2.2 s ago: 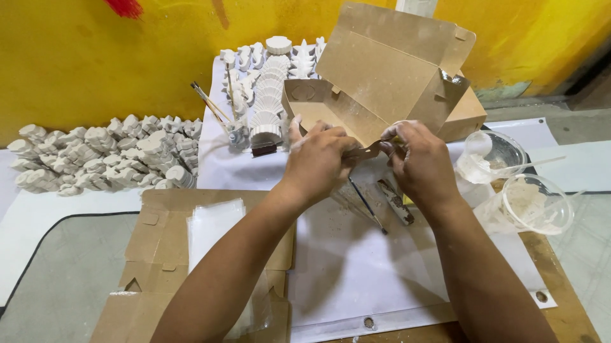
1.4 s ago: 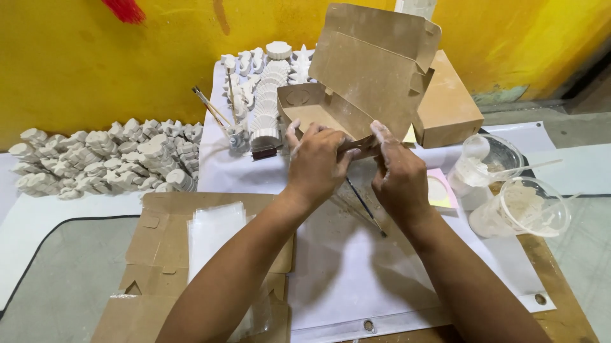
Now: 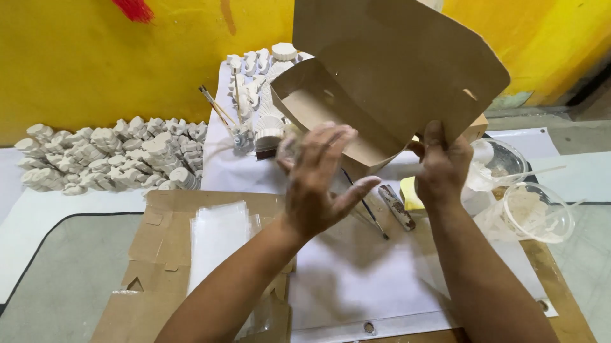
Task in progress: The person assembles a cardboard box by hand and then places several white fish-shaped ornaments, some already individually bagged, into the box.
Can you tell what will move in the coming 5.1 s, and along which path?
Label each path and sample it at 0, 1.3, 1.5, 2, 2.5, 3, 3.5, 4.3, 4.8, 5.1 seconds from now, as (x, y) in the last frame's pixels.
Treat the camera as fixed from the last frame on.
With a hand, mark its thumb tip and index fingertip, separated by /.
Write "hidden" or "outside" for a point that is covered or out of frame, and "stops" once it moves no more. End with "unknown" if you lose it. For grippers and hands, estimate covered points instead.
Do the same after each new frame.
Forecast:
brown cardboard box with hinged lid: (382, 86) (321, 210) (327, 219) (325, 219) (328, 230) (328, 232) (320, 227) (320, 210) (324, 211) (328, 213)
bagged white fish ornament: hidden (302, 126) (302, 126) (302, 126) (302, 126) (295, 127) (304, 127) (291, 256) (290, 259) (285, 262)
left hand: (380, 184)/(354, 134) (264, 197)/(262, 200) (269, 203)/(268, 203) (270, 210)/(272, 213) (274, 225)/(272, 229) (272, 225)/(272, 228) (261, 216)/(261, 224) (268, 210)/(261, 215) (271, 213)/(268, 212) (274, 212)/(269, 211)
right hand: (432, 125)/(423, 120) (373, 192)/(377, 183) (375, 196)/(383, 179) (339, 153)/(346, 138) (307, 153)/(305, 130) (305, 154)/(303, 132) (304, 136)/(308, 128) (286, 258)/(304, 246) (300, 256)/(311, 244) (299, 262)/(305, 242)

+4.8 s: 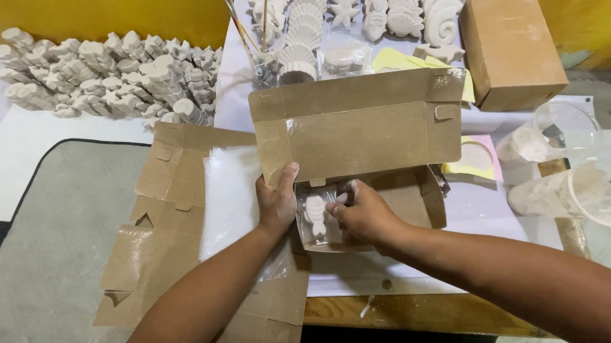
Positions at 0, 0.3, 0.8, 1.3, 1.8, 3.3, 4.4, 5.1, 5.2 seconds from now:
brown cardboard box with hinged lid: (361, 166) (365, 169) (364, 182) (364, 182) (364, 183) (369, 181) (365, 183) stops
bagged white fish ornament: (346, 55) (346, 55) (346, 55) (339, 54) (338, 57) (346, 222) stops
left hand: (301, 162)/(296, 161) (304, 162)/(297, 160) (304, 166)/(307, 171) (306, 170)/(306, 174) (306, 170)/(306, 175) (305, 175)/(305, 177) (310, 171)/(307, 177) stops
right hand: (330, 212)/(339, 199) (329, 218)/(334, 197) (362, 55)/(364, 50) (334, 72)/(352, 67) (337, 70)/(346, 49) (352, 219)/(360, 213) (338, 71)/(344, 55) stops

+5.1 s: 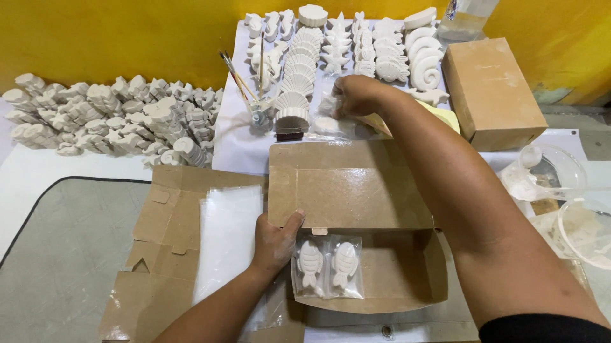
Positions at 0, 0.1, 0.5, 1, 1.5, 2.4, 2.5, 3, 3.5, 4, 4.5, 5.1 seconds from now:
bagged white fish ornament: (331, 102) (331, 101) (336, 83) (321, 132) (285, 210) (285, 234) (287, 230) (294, 226) (295, 227) (306, 235) (321, 232) (358, 213)
left hand: (307, 213)/(305, 217) (308, 211)/(305, 215) (299, 209)/(293, 195) (300, 216)/(294, 200) (288, 203)/(299, 201) (299, 206)/(283, 212) (302, 206)/(289, 205) (295, 205)/(296, 193) (288, 202)/(291, 188) (301, 213)/(299, 198) (317, 214)/(325, 217) (341, 170)/(348, 172)
right hand: (336, 116)/(337, 98) (335, 117)/(338, 99) (337, 78)/(340, 83) (328, 133)/(326, 119) (298, 219)/(296, 200) (315, 192)/(323, 189) (320, 182)/(328, 179) (317, 180)/(328, 164) (327, 176)/(322, 181) (332, 175)/(338, 181) (325, 188)/(322, 181) (357, 174)/(354, 170)

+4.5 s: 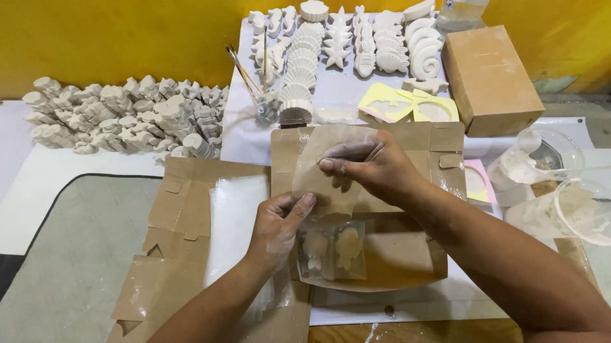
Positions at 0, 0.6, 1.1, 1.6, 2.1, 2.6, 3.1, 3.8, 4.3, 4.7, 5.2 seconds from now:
bagged white fish ornament: (317, 202) (345, 185) (353, 174) (351, 167) (351, 168) (350, 173) (351, 173) (346, 163) (347, 162) (347, 163) (350, 169)
left hand: (317, 193)/(324, 197) (338, 151)/(345, 154) (333, 152)/(340, 145) (337, 152)/(331, 126) (343, 159)/(325, 126) (334, 157)/(333, 155) (320, 154)/(332, 146) (331, 145)/(335, 149) (329, 147)/(337, 146) (330, 149)/(339, 149) (349, 179)/(340, 131)
right hand: (324, 169)/(321, 163) (354, 156)/(351, 153) (368, 151)/(364, 145) (378, 143)/(360, 125) (358, 165)/(362, 158) (359, 168)/(361, 155) (376, 157)/(372, 157) (375, 158)/(389, 138) (374, 149)/(374, 158) (371, 146)/(380, 130) (356, 196)/(353, 162)

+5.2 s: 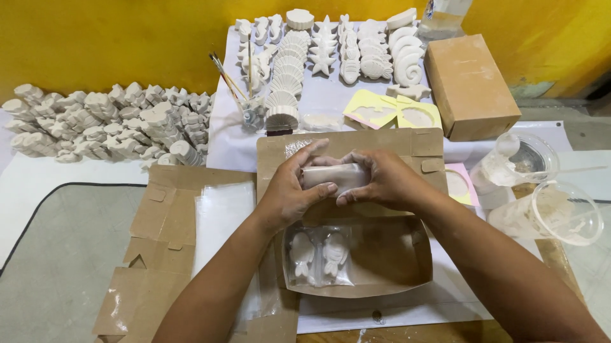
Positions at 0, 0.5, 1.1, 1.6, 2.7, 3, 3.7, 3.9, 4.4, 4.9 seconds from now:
bagged white fish ornament: (334, 178) (347, 182) (359, 179) (373, 246) (359, 251) stops
bagged white fish ornament: (321, 121) (321, 121) (321, 121) (321, 121) (321, 121) (321, 121) (321, 121) (321, 121) (312, 117) (350, 107)
left hand: (333, 188)/(324, 140) (338, 184)/(343, 152) (312, 185)/(309, 125) (333, 184)/(339, 162) (281, 149)/(281, 144) (291, 157)/(280, 143) (292, 164)/(280, 152) stops
right hand: (341, 205)/(338, 170) (349, 175)/(343, 192) (363, 187)/(359, 183) (367, 255)/(375, 237) (361, 254)/(375, 234) (361, 197)/(365, 193) (318, 135)/(324, 116) (316, 132)/(321, 116) (319, 128)/(321, 120) (340, 110)/(352, 98)

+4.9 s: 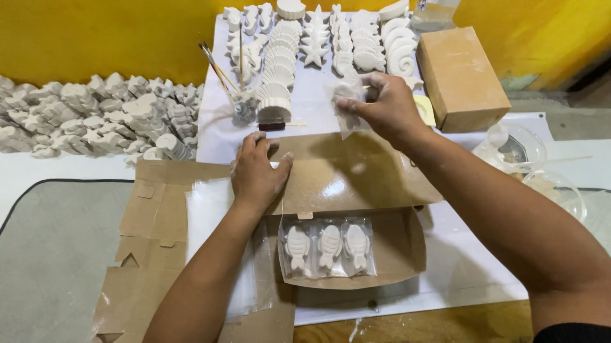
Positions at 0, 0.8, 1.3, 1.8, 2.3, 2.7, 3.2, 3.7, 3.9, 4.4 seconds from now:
bagged white fish ornament: (349, 100) (400, 102) (364, 164) (376, 154) (422, 128) (433, 134) (394, 186) (413, 199) (429, 190) (425, 203)
left hand: (290, 157)/(276, 146) (290, 156)/(278, 148) (289, 159)/(277, 144) (287, 160)/(277, 144) (285, 162)/(276, 145) (287, 159)/(277, 143) (297, 162)/(284, 141) (350, 198)/(334, 164) (343, 194)/(323, 160) (326, 180)/(303, 145)
right hand: (336, 103)/(348, 90) (381, 105)/(399, 75) (355, 150)/(354, 147) (371, 136)/(363, 133) (428, 116)/(432, 107) (438, 124)/(444, 113) (394, 168)/(395, 162) (404, 180)/(397, 161) (421, 176)/(429, 146) (417, 186)/(412, 186)

